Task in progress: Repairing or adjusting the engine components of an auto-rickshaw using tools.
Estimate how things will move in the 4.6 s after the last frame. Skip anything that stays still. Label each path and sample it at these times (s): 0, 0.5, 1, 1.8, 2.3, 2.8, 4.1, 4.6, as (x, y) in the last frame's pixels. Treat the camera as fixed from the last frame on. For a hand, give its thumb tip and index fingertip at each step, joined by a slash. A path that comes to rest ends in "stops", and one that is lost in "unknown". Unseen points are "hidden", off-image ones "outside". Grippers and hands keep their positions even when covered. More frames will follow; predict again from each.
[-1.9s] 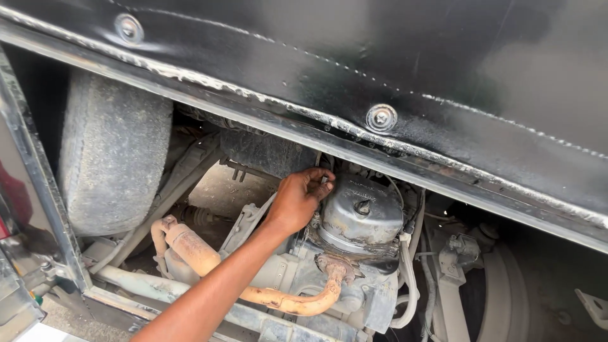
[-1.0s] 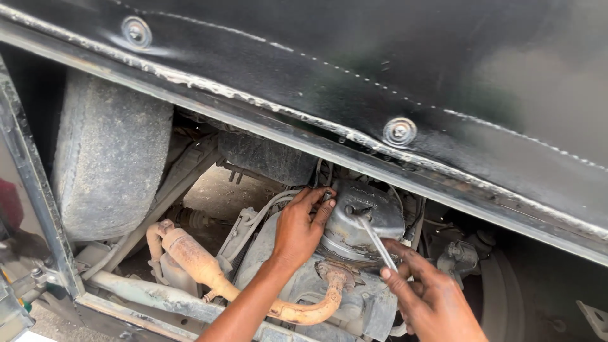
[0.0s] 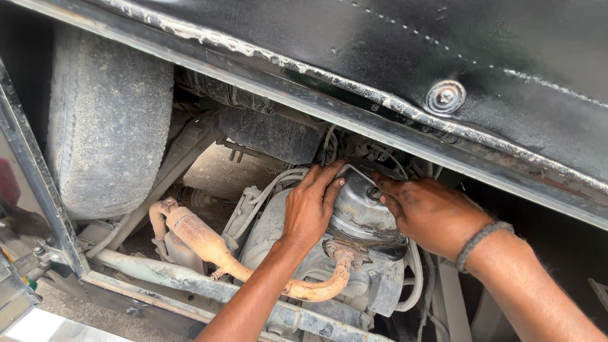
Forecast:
silver offset ring spanner: (382, 189) (385, 186) (381, 181) (376, 160) (393, 175) (392, 190) hidden (378, 195)
left hand: (341, 182)/(343, 162) (341, 182)/(340, 168) (340, 179)/(334, 174) (338, 178)/(334, 169) (340, 177)/(340, 167) (334, 176)/(335, 169) (333, 176)/(335, 167) (343, 153)/(342, 163)
right hand: (379, 200)/(370, 184) (384, 197)/(383, 188) (384, 182)/(396, 188) (362, 168)/(364, 162) (365, 174)/(366, 168) (358, 182)/(366, 180) (352, 197)/(359, 200) (373, 208)/(381, 200)

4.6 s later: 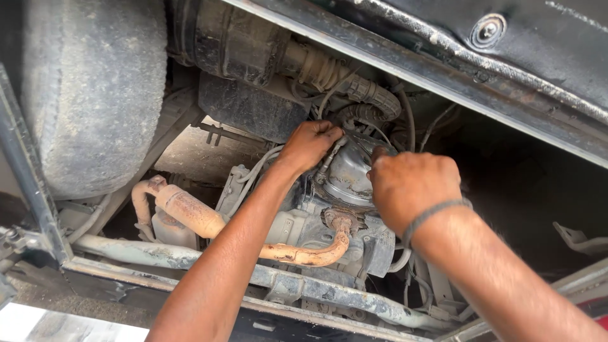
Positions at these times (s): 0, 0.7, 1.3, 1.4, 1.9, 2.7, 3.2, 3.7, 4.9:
silver offset ring spanner: (382, 165) (408, 157) (412, 158) (412, 163) (387, 167) (389, 163) (397, 149) (396, 165) (385, 172)
right hand: (379, 178)/(384, 171) (415, 148)/(430, 169) (397, 161)/(412, 171) (400, 165)/(411, 165) (384, 182)/(405, 198) (392, 169)/(409, 189) (401, 137)/(410, 143) (390, 170)/(413, 185) (384, 185)/(399, 194)

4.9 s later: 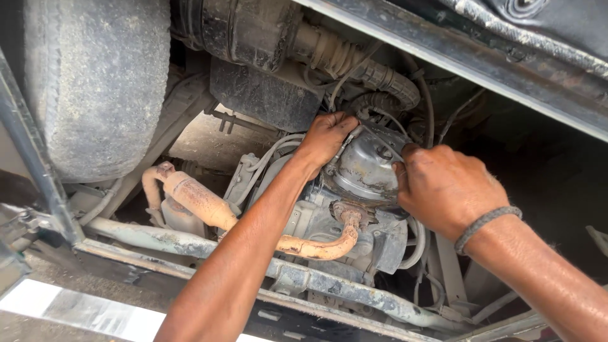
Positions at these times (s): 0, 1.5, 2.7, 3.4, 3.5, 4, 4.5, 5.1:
silver offset ring spanner: (401, 160) (385, 156) (408, 130) (393, 153) (388, 158) (395, 155) (403, 151) (404, 147)
left hand: (355, 123)/(359, 133) (354, 118)/(351, 132) (357, 106)/(357, 125) (351, 114)/(363, 121) (351, 116)/(363, 121) (369, 113)/(372, 138) (378, 114)/(366, 136) (369, 119)/(359, 127)
right hand: (400, 174)/(417, 183) (393, 185)/(400, 188) (389, 137)/(398, 133) (384, 162)/(391, 163) (376, 165)/(383, 159) (372, 168)/(380, 168) (394, 159)/(398, 151) (392, 141)/(397, 133)

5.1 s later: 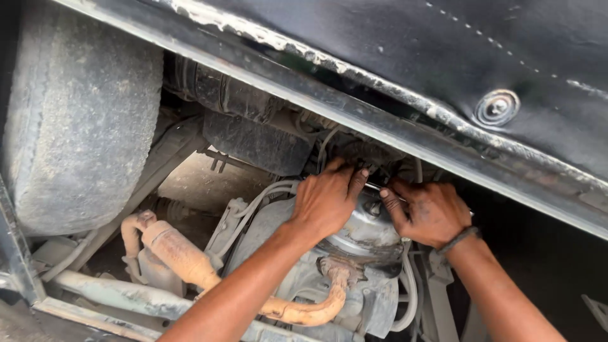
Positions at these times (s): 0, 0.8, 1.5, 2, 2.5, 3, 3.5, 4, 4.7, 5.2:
silver offset ring spanner: (401, 199) (405, 200) (406, 198) (404, 210) (401, 205) (397, 182) (406, 196) (402, 207) (393, 207) (407, 187)
left hand: (365, 171)/(355, 176) (338, 203)/(332, 196) (339, 205)/(334, 198) (339, 202)/(334, 196) (338, 201)/(333, 198) (337, 198)/(329, 194) (338, 201)/(331, 199) stops
right hand: (388, 192)/(393, 183) (393, 205)/(384, 187) (392, 201)/(385, 188) (394, 209)/(382, 186) (381, 206)/(386, 194) (383, 183)/(393, 180) (393, 196)/(392, 180) (380, 219)/(384, 201) (382, 218)/(385, 214) (392, 181)/(393, 179)

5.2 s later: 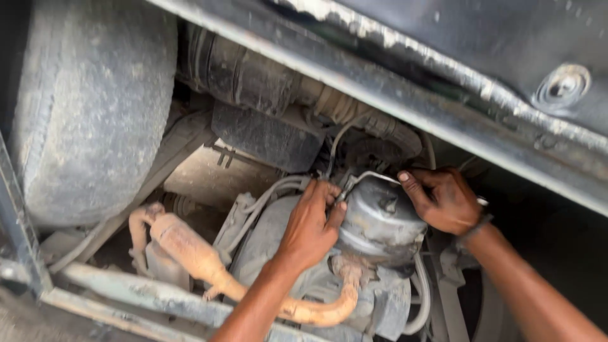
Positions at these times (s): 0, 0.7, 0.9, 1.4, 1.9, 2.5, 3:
silver offset ring spanner: (413, 188) (420, 195) (420, 194) (411, 205) (409, 203) (441, 182) (429, 201)
small metal tube socket: (344, 191) (344, 189) (346, 189) (345, 188) (332, 203) (345, 188) (348, 184)
left hand: (344, 205)/(337, 197) (341, 203)/(337, 197) (341, 203)/(336, 197) (341, 202)/(335, 195) (325, 195)/(331, 197) (344, 200)/(335, 202) (347, 199)/(337, 199)
right hand: (398, 182)/(399, 180) (403, 196)/(399, 183) (397, 196)/(386, 177) (392, 213)/(393, 200) (393, 212)/(393, 193) (410, 177)/(410, 169) (408, 206)/(390, 183)

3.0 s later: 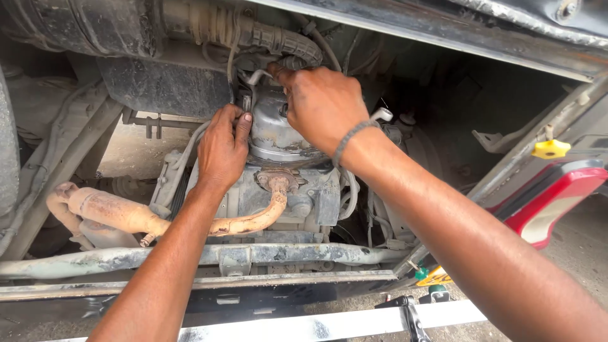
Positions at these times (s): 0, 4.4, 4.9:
silver offset ring spanner: (313, 93) (302, 135) (297, 122)
left hand: (248, 117)/(242, 121) (252, 112)/(248, 101) (252, 108)/(244, 98)
right hand: (295, 103)/(277, 88) (382, 206)/(380, 174) (280, 128)/(287, 123)

